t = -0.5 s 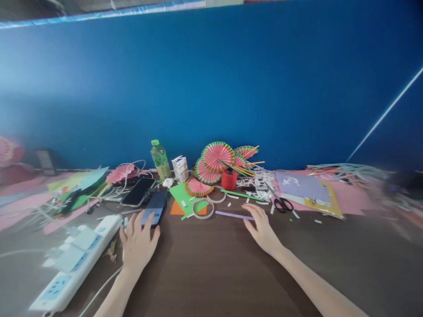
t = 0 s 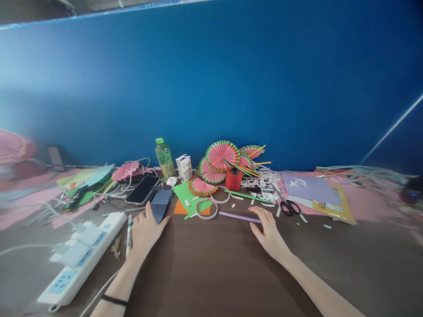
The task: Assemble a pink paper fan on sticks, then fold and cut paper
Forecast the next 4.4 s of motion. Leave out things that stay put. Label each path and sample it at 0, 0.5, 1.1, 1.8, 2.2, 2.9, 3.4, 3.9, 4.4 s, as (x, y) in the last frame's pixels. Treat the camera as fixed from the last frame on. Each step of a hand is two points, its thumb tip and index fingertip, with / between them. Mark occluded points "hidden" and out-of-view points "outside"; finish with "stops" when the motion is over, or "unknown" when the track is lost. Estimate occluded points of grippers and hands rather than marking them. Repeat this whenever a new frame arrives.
blue smartphone with charging cable: (160, 205) (158, 200) (183, 205) (185, 206) (180, 204) (160, 206) (162, 203) (159, 206) (159, 206)
purple paper strip: (239, 217) (239, 217) (239, 217) (239, 217) (239, 217) (239, 217) (239, 217) (239, 217) (230, 217)
left hand: (166, 216)/(146, 204) (163, 213)/(139, 198) (182, 223)/(165, 204) (183, 224)/(168, 205) (179, 221)/(160, 202) (162, 216)/(145, 206) (163, 216)/(164, 204) (189, 211)/(192, 203) (200, 208)/(201, 211)
right hand: (254, 223)/(249, 211) (229, 208)/(224, 203) (198, 195)/(199, 180) (199, 195)/(199, 183) (204, 192)/(204, 179) (266, 207)/(261, 200) (272, 213)/(267, 207) (256, 211)/(252, 212) (234, 218)/(234, 219)

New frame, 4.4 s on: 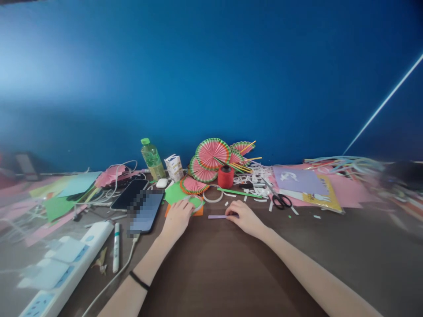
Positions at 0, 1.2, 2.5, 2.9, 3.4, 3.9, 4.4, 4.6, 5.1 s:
white tape roll: (195, 204) (195, 204) (217, 191) (216, 191) (214, 196) (211, 192) (213, 191) (211, 193) (208, 194)
left hand: (192, 210)/(193, 213) (203, 221)/(209, 215) (221, 207)/(221, 185) (219, 206)/(221, 189) (222, 208)/(224, 198) (213, 204)/(217, 197) (218, 208)/(221, 202) (220, 208)/(222, 197) (217, 210)/(220, 204)
right hand: (227, 217)/(227, 219) (245, 217)/(240, 216) (225, 188)/(219, 180) (223, 190)/(217, 182) (220, 197)/(215, 193) (219, 199)/(216, 184) (217, 202)/(214, 185) (218, 199)/(213, 187) (218, 201)/(211, 191)

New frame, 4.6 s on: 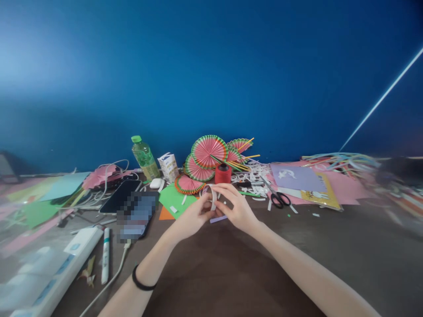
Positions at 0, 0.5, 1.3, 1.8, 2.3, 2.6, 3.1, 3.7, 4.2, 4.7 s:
white tape roll: (210, 197) (206, 199) (208, 198) (207, 197) (207, 201) (204, 203) (200, 208) (199, 208) (197, 205) (196, 201)
left hand: (219, 211)/(221, 199) (215, 214)/(218, 207) (215, 210)/(221, 208) (215, 209)/(221, 205) (213, 206)/(216, 213) (211, 203)/(210, 214) (206, 205)/(217, 211) (205, 203)/(214, 210) (203, 200)/(206, 211) (193, 194)/(195, 205)
right hand: (217, 202)/(210, 188) (217, 204)/(208, 193) (217, 201)/(214, 194) (216, 201)/(215, 189) (222, 193)/(219, 196) (222, 195)/(221, 198) (226, 189)/(227, 193) (223, 194)/(228, 196) (222, 195)/(226, 200) (229, 184)/(235, 191)

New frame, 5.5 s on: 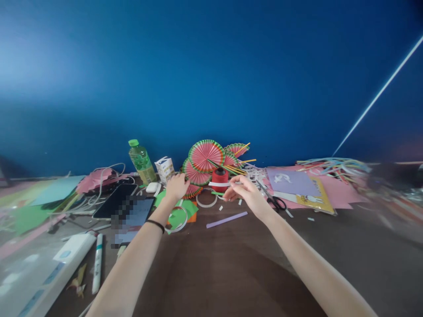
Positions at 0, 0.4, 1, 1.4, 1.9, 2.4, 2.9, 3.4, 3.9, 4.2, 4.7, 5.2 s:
pink half-circle pleated paper fan: (190, 189) (190, 190) (193, 191) (214, 192) (216, 195) (214, 195) (217, 194) (215, 196) stops
piece of white double-sided tape: (219, 184) (220, 182) (219, 181) (226, 161) (226, 166) (221, 169) (223, 192) (220, 194) (219, 195) stops
left hand: (189, 181)/(187, 181) (188, 192)/(187, 185) (185, 190)/(187, 185) (205, 192)/(208, 189) (215, 194)/(216, 186) (210, 188)/(214, 185) (214, 194)/(216, 191) (217, 198)/(218, 193) (219, 200)/(220, 192) (219, 200)/(220, 192) (221, 201)/(222, 192) (220, 202)/(219, 195)
right hand: (230, 183)/(232, 185) (231, 183)/(232, 184) (232, 182)/(231, 183) (229, 187)/(233, 170) (230, 184)/(232, 173) (226, 185)/(228, 177) (235, 187)/(239, 190) (228, 189)/(236, 192) (227, 190)/(236, 193) stops

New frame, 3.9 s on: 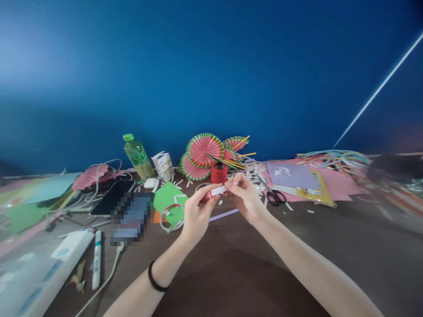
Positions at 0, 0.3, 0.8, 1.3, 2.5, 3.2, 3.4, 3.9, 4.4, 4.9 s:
left hand: (218, 195)/(219, 187) (218, 195)/(219, 186) (220, 196)/(221, 187) (220, 197)/(218, 189) (218, 200)/(219, 195) (219, 202)/(219, 196) (218, 202)/(219, 196) (217, 201)/(216, 194) (216, 202)/(217, 196) (218, 202)/(221, 197)
right hand: (227, 184)/(236, 187) (226, 185)/(236, 187) (225, 186)/(236, 188) (225, 187)/(236, 188) (225, 185)/(231, 189) (225, 186)/(231, 189) (224, 186)/(230, 190) (222, 186)/(229, 190) (222, 185)/(226, 189) (216, 195)/(221, 195)

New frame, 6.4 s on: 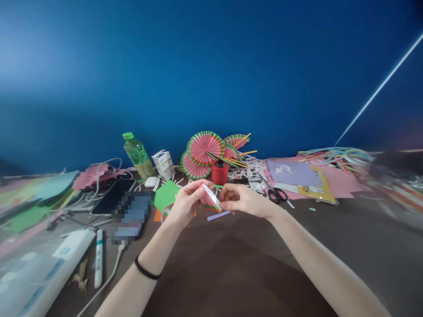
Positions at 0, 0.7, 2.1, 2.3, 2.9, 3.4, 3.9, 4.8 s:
white tape roll: (166, 214) (166, 214) (166, 214) (166, 214) (192, 196) (206, 192) (209, 194) (201, 194)
pink half-circle pleated paper fan: (210, 197) (212, 199) (211, 196) (214, 195) (216, 199) (218, 202) stops
piece of white double-sided tape: (211, 195) (215, 197) (215, 183) hidden hidden hidden hidden hidden
left hand: (206, 189)/(209, 184) (209, 192)/(213, 182) (207, 186)/(207, 178) (191, 194)/(186, 200) (194, 204)/(197, 203) (209, 206)/(215, 201) (209, 211)/(217, 209) (214, 201)/(218, 199)
right hand: (219, 208)/(223, 202) (220, 199)/(204, 189) (223, 188)/(216, 183) (228, 186)/(222, 183) (228, 186)/(221, 182) (220, 194)/(215, 178) (222, 193)/(213, 179) (216, 197)/(206, 188)

